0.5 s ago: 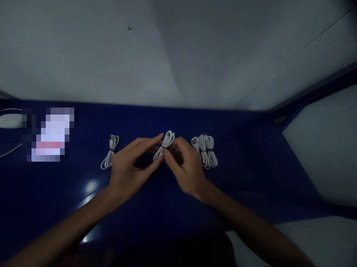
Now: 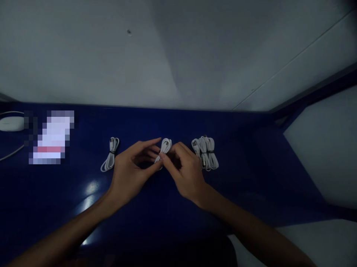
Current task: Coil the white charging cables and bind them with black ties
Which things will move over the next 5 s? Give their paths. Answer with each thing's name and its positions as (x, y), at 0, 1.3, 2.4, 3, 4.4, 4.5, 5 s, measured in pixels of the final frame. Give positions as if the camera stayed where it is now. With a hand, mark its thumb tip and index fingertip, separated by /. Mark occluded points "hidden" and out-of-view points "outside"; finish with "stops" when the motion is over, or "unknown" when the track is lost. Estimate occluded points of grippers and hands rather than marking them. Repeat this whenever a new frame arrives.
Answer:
white charging cable: (163, 151) (156, 148) (150, 142) (157, 149) (157, 147) (157, 147) (159, 150)
black twist tie: hidden (158, 151) (160, 150) (167, 147) (165, 147) (165, 146) (169, 147)
left hand: (165, 158)/(163, 141) (160, 152)/(155, 154) (155, 143)/(160, 149) (161, 152)/(162, 149) (162, 151)/(160, 149) (162, 152)/(161, 150) (163, 155)/(164, 153)
right hand: (162, 154)/(165, 160) (165, 152)/(162, 156) (166, 147)/(163, 158) (177, 140)/(171, 149) (172, 147)/(168, 150) (173, 145)/(170, 149) (173, 141)/(175, 147)

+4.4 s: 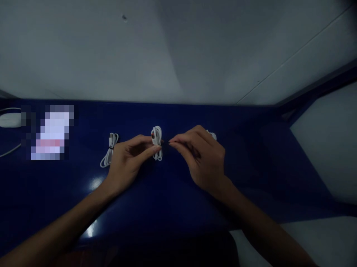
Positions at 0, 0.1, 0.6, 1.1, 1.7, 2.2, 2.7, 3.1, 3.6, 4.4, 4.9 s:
white charging cable: (157, 143) (157, 143) (160, 146) (151, 138) (156, 143) stops
left hand: (163, 147)/(161, 145) (163, 148)/(161, 146) (164, 151)/(165, 149) (156, 140)/(157, 136) (162, 148)/(158, 145) (162, 147)/(158, 145) (162, 147)/(159, 145) (163, 147)/(158, 146) (162, 147)/(160, 145) stops
right hand: (173, 142)/(169, 146) (173, 141)/(171, 144) (174, 136)/(176, 142) (168, 147)/(174, 152) (165, 149)/(161, 151) (166, 148)/(162, 152) (163, 149)/(164, 155) (164, 151)/(163, 154) (169, 147)/(164, 150) (174, 143)/(170, 143) (174, 145)/(172, 149)

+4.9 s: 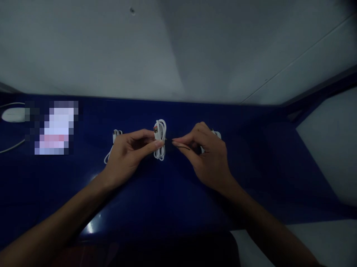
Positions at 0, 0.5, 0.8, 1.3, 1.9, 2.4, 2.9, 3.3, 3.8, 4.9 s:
white charging cable: (160, 139) (156, 141) (155, 136) (157, 140) (155, 137) (155, 139) (152, 137) (154, 141) (136, 126) (143, 137)
black twist tie: (169, 141) (167, 140) (167, 136) (164, 144) (165, 145) (158, 156) (158, 154) hidden hidden (168, 147)
left hand: (164, 144)/(164, 141) (161, 143)/(162, 142) (161, 137)/(163, 135) (162, 142)/(162, 139) (162, 140)/(160, 136) (163, 143)/(157, 140) (159, 138)/(155, 139) (163, 141)/(156, 143) (144, 126)/(145, 125) (159, 136)/(158, 138)
right hand: (176, 142)/(175, 146) (175, 139)/(172, 143) (176, 138)/(172, 138) (169, 146)/(165, 148) (169, 146)/(167, 147) (157, 162)/(158, 161) (159, 157)/(160, 157) (157, 160)/(157, 163) (157, 167)/(158, 171) (171, 148)/(172, 158)

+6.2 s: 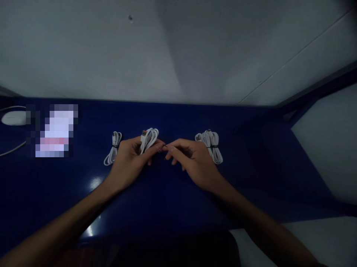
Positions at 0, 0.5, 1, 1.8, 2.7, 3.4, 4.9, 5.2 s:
white charging cable: (147, 143) (150, 146) (150, 143) (142, 140) (144, 140) (139, 136) stops
black twist tie: (165, 146) (166, 150) (165, 147) (165, 148) (163, 151) (169, 145) (168, 153) (165, 159)
left hand: (166, 144)/(165, 147) (165, 148)/(163, 152) (167, 146)/(165, 154) (160, 140)/(159, 146) (158, 137)/(162, 151) (156, 132)/(156, 146) (154, 131)/(149, 153) (155, 136)/(142, 156)
right hand: (167, 147)/(164, 155) (166, 151)/(165, 158) (162, 153)/(159, 165) (165, 147)/(166, 163) (161, 150)/(167, 166) (168, 143)/(170, 159) (162, 156)/(168, 163) (162, 159)/(168, 165)

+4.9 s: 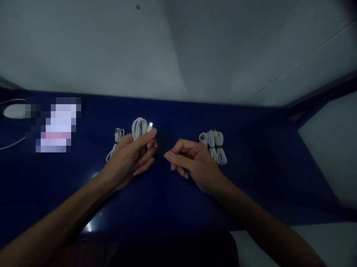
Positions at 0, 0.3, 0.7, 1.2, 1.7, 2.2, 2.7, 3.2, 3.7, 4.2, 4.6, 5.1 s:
white charging cable: (141, 135) (140, 135) (136, 133) (139, 135) (145, 138) (147, 139) (145, 141) (140, 141) (139, 135) (144, 140) (146, 142) (150, 144)
black twist tie: (170, 152) (168, 157) (167, 154) (164, 154) (164, 159) (166, 160) (166, 162) (167, 160) hidden hidden hidden hidden
left hand: (157, 129)/(151, 151) (158, 134)/(143, 154) (155, 133)/(143, 150) (158, 133)/(146, 153) (163, 138)/(152, 155) (165, 140)/(146, 158) (164, 137)/(155, 155) (162, 135)/(154, 154) (161, 133)/(159, 138) (156, 130)/(162, 133) (159, 133)/(164, 135) (155, 131)/(165, 132)
right hand: (164, 155)/(170, 162) (164, 158)/(170, 163) (162, 157)/(169, 163) (162, 156)/(165, 163) (160, 161)/(161, 178) (163, 165)/(177, 183) (163, 164)/(171, 183) (164, 162)/(171, 180) (168, 155)/(170, 172) (165, 155)/(172, 161) (167, 155)/(173, 164) (167, 151)/(171, 163)

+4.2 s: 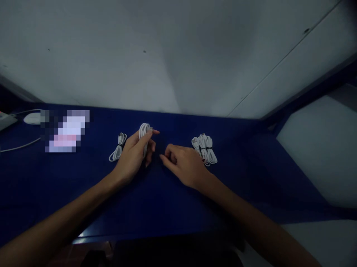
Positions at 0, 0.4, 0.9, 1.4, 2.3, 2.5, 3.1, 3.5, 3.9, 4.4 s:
white charging cable: (144, 138) (146, 141) (149, 143) (162, 148) (165, 148) (164, 147) (164, 150) (167, 150) (161, 142) (163, 145)
left hand: (155, 129)/(160, 134) (157, 132)/(162, 136) (154, 131)/(162, 134) (169, 145)/(171, 132) (164, 137)/(172, 137) (163, 136)/(168, 137) (162, 136)/(164, 142) (162, 136)/(165, 142) (154, 130)/(155, 135) (147, 127)/(148, 132)
right hand: (163, 155)/(169, 161) (164, 156)/(169, 165) (164, 151)/(168, 163) (170, 141)/(167, 147) (166, 141)/(165, 142) (165, 141)/(165, 142) (172, 137)/(170, 146) (168, 138)/(162, 144) (176, 133)/(175, 143) (180, 129)/(181, 143)

